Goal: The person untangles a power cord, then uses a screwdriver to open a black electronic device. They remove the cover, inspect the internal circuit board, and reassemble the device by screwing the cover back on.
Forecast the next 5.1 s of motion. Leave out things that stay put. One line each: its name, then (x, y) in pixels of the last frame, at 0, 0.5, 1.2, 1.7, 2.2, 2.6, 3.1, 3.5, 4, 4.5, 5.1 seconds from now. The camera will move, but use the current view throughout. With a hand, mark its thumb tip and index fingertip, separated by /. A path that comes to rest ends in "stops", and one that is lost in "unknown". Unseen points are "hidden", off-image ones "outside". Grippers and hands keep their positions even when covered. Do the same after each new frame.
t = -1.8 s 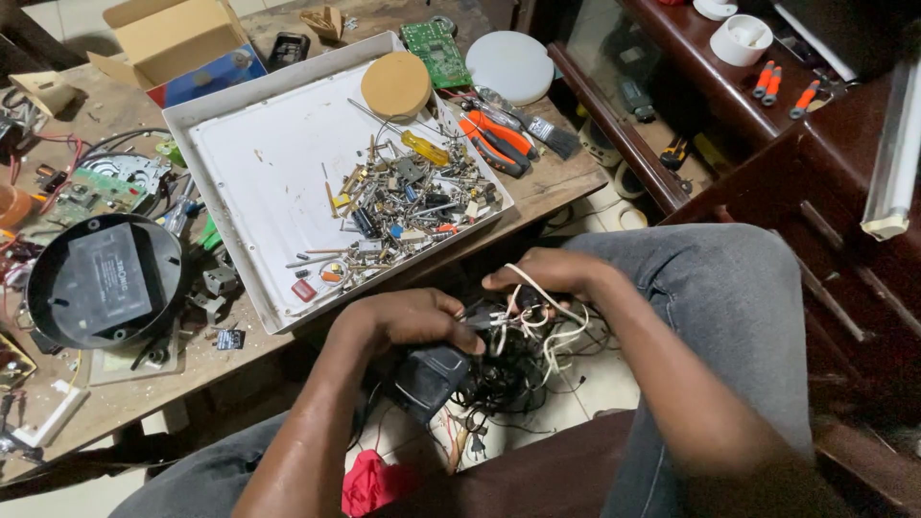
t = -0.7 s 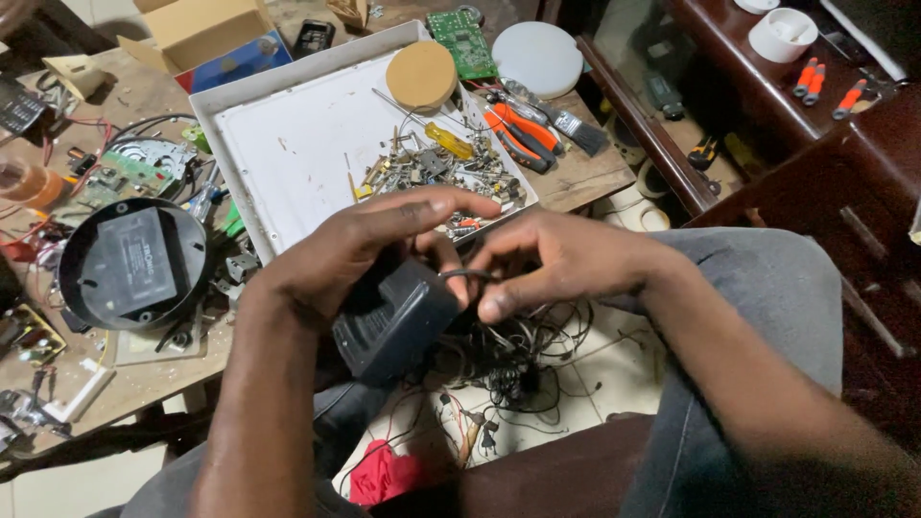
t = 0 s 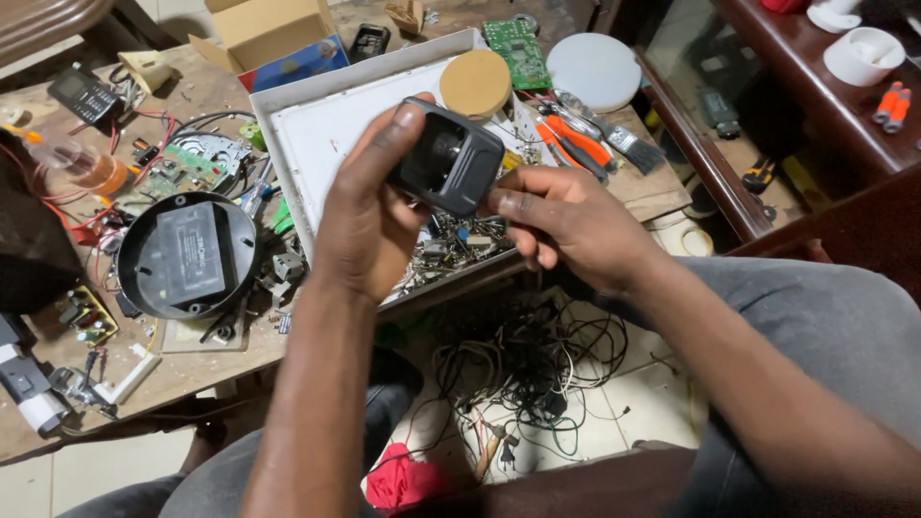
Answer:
black charging dock: (446, 158) (186, 116) (312, 159) (340, 170) stops
black power cord: (497, 209) (458, 270) (618, 132) (506, 193) (409, 147) (545, 73) (355, 138) (523, 113) (491, 127) (579, 194) (633, 245)
tangled bundle of cables: (525, 374) (525, 374) (525, 374) (525, 374) (525, 374) (525, 374) (525, 374) (525, 374) (522, 405) (509, 379) (523, 398)
left hand: (417, 126)/(431, 119) (119, 68)/(211, 73) (329, 124)/(264, 131) (481, 177)/(488, 141) (204, 101)/(229, 128) (578, 251)/(595, 267) (250, 89)/(356, 71) (586, 321)/(615, 332) (405, 160)/(480, 152) (502, 278)/(543, 245) (609, 330)/(620, 325)
right hand: (496, 200)/(481, 208) (462, 333)/(487, 331) (696, 150)/(659, 174) (518, 202)/(509, 225) (565, 216)/(528, 217) (579, 122)/(550, 122) (469, 260)/(483, 322) (801, 116)/(817, 132) (514, 340)/(504, 372) (586, 137)/(566, 173) (632, 92)/(601, 135)

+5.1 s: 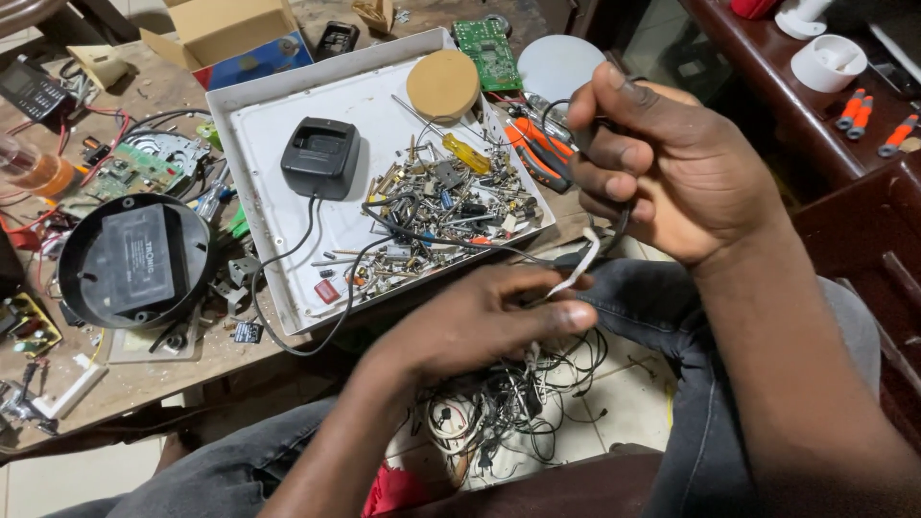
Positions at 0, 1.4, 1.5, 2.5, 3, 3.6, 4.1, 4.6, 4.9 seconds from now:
black power cord: (612, 230) (574, 220) (609, 223) (570, 218) (548, 151) (566, 99) (531, 300) (396, 263) (439, 297)
tangled bundle of cables: (504, 386) (489, 404) stops
left hand: (589, 315)/(600, 312) (330, 131)/(287, 136) (273, 114)/(219, 102) (406, 203)/(382, 153) (425, 251)/(429, 244) (331, 174)/(338, 186) (392, 183)/(399, 191) (614, 318)/(541, 346) (720, 416)/(609, 428)
right hand: (609, 77)/(579, 120) (818, 365)/(757, 428) (820, 349)/(762, 412) (553, 190)/(525, 218) (616, 105)/(604, 140) (798, 23)/(776, 64) (608, 222)/(607, 262) (547, 293)/(566, 307) (449, 308)/(440, 319)

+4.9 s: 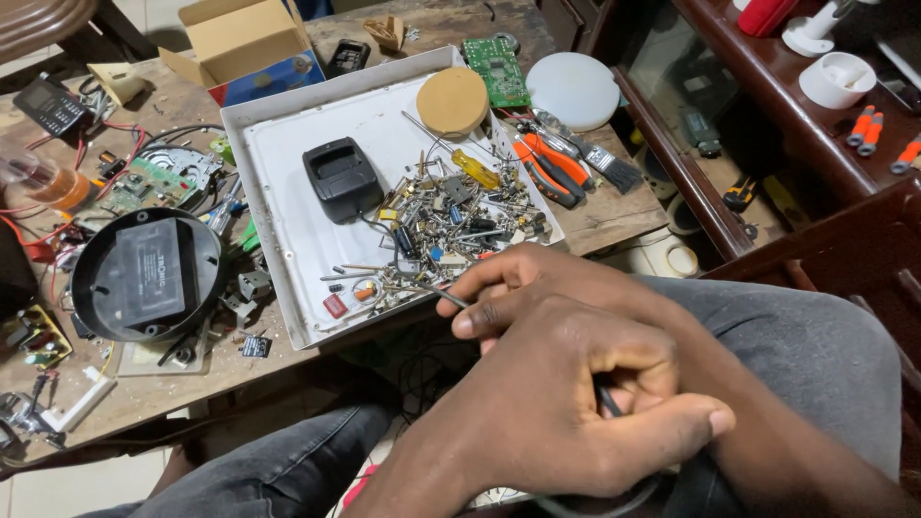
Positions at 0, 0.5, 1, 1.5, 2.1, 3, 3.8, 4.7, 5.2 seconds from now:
black charging dock: (343, 178) (343, 178) (337, 154) (382, 130) (418, 186) (414, 189) (421, 188) (391, 163) (382, 156)
black power cord: (449, 298) (457, 278) (433, 284) (446, 277) (444, 319) (424, 325) (420, 324) (399, 300) (417, 307)
left hand: (720, 412)/(612, 422) (349, 171)/(308, 139) (372, 170)/(310, 118) (340, 119)/(362, 123) (379, 144)/(410, 168) (382, 111)/(433, 132) (390, 117)/(428, 128) (344, 99)/(370, 114) (330, 96)/(374, 113)
right hand: (457, 309)/(448, 321) (453, 262)/(455, 299) (446, 297)/(446, 310) (442, 313)/(425, 302) (441, 249)/(460, 274) (436, 254)/(472, 278) (444, 240)/(475, 145) (567, 154)/(571, 148) (559, 188)/(566, 170)

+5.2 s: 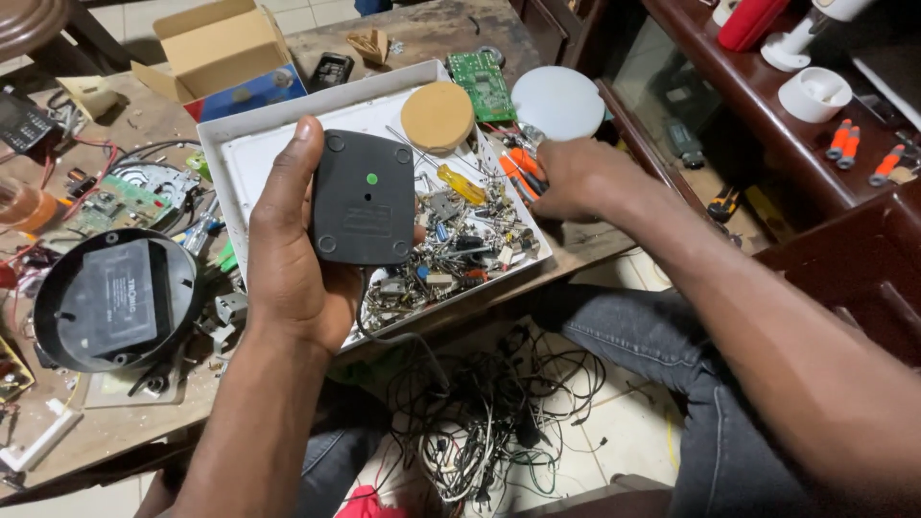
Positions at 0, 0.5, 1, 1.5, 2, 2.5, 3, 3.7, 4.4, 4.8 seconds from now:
black charging dock: (363, 199) (266, 182) (254, 219) (396, 326) (374, 310) (376, 327) (337, 260) (106, 219) (53, 214) (81, 209)
black power cord: (403, 338) (321, 335) (272, 368) (288, 385) (303, 400) (334, 419) (310, 356) (225, 354) (188, 351) (202, 355)
white tray of small parts: (374, 204) (372, 219) (345, 232) (336, 211) (352, 212) (354, 209) (364, 219) (365, 217) (379, 212) (379, 212)
left hand: (310, 129)/(356, 141) (201, 100)/(261, 115) (244, 155)/(250, 165) (451, 319)/(421, 292) (424, 281)/(398, 270) (427, 314)/(399, 297) (351, 236)/(339, 242) (45, 138)/(66, 183) outside outside/(26, 149)
right hand: (545, 207)/(552, 189) (548, 190)/(560, 191) (524, 204)/(511, 214) (490, 204)/(508, 210) (507, 214)/(519, 234) (507, 214)/(517, 234) (506, 217)/(516, 226) (519, 211)/(527, 228) (526, 182)/(529, 197) (594, 128)/(595, 140)

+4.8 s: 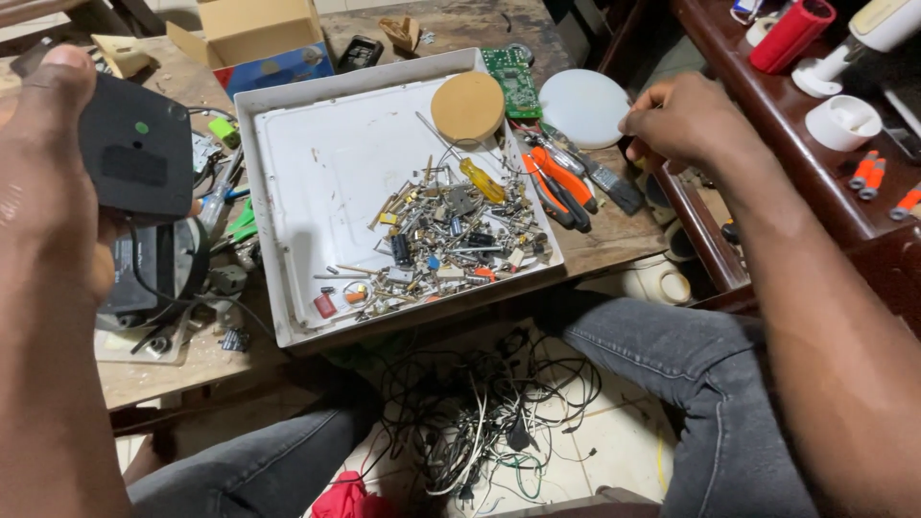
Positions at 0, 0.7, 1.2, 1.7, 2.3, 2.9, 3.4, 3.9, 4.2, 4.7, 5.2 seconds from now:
black charging dock: (135, 147) (209, 164) (236, 176) (276, 171) (354, 187) (368, 189) (370, 188) (369, 191) (335, 171) (353, 156) (365, 194)
black power cord: (230, 302) (256, 317) (265, 326) (284, 305) (336, 301) (343, 299) (346, 297) (336, 306) (329, 298) (358, 273) hidden
orange and grey screwdriver: (908, 201) (908, 201) (908, 201) (908, 201) hidden hidden hidden hidden (507, 154) (440, 192) (412, 183)
orange and grey screwdriver: (875, 177) (875, 177) (875, 177) hidden hidden hidden hidden hidden (500, 168) (464, 233) (439, 232)
orange and grey screwdriver: (863, 170) (863, 170) (863, 170) (863, 170) (863, 170) hidden hidden hidden (511, 158) hidden hidden
left hand: (70, 64)/(90, 85) (180, 72)/(183, 142) (222, 90)/(212, 156) (273, 88)/(275, 142) (372, 116)/(348, 167) (388, 125)/(364, 169) (394, 124)/(369, 167) (383, 121)/(372, 175) (324, 95)/(322, 147) (340, 116)/(341, 139) (314, 140)/(351, 160)
right hand: (626, 126)/(626, 137) (578, 163)/(586, 168) (572, 166)/(587, 174) (730, 115)/(775, 107) (889, 187)/(911, 182) (866, 164)/outside (869, 167)/outside unknown

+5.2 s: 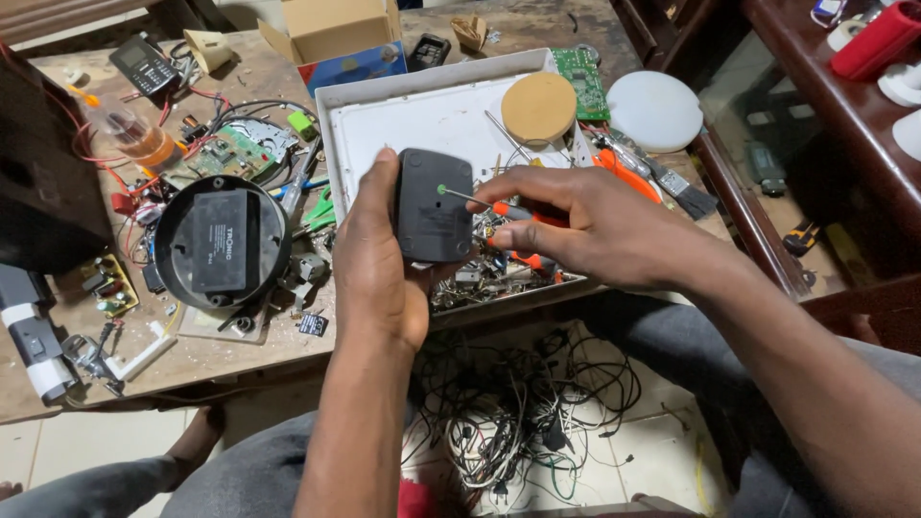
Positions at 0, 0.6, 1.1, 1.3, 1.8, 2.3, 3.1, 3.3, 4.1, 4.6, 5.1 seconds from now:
black charging dock: (433, 206) (430, 201) (427, 203) (429, 205) (430, 203) (443, 202) (445, 197) (447, 197) (445, 189) (442, 181) (444, 192)
orange and grey screwdriver: (515, 213) (508, 224) (507, 219) (506, 220) (536, 221) (530, 230) (507, 250) (488, 243) (493, 236) (530, 257) (511, 247)
left hand: (390, 152)/(418, 169) (361, 146)/(404, 153) (360, 147)/(415, 152) (362, 147)/(413, 151) (369, 149)/(410, 160) (402, 144)/(409, 217) (428, 155)/(428, 208) (429, 156)/(427, 210) (431, 147)/(420, 202) (423, 138)/(425, 191) (415, 150)/(423, 188)
right hand: (497, 229)/(481, 207) (499, 236)/(494, 234) (497, 229)/(495, 233) (498, 230)/(498, 233) (494, 232)/(498, 225) (491, 233)/(502, 220) (487, 244)/(475, 252) (485, 251)/(474, 244) (486, 240)/(471, 246) (492, 227)/(483, 259) (500, 211)/(490, 262)

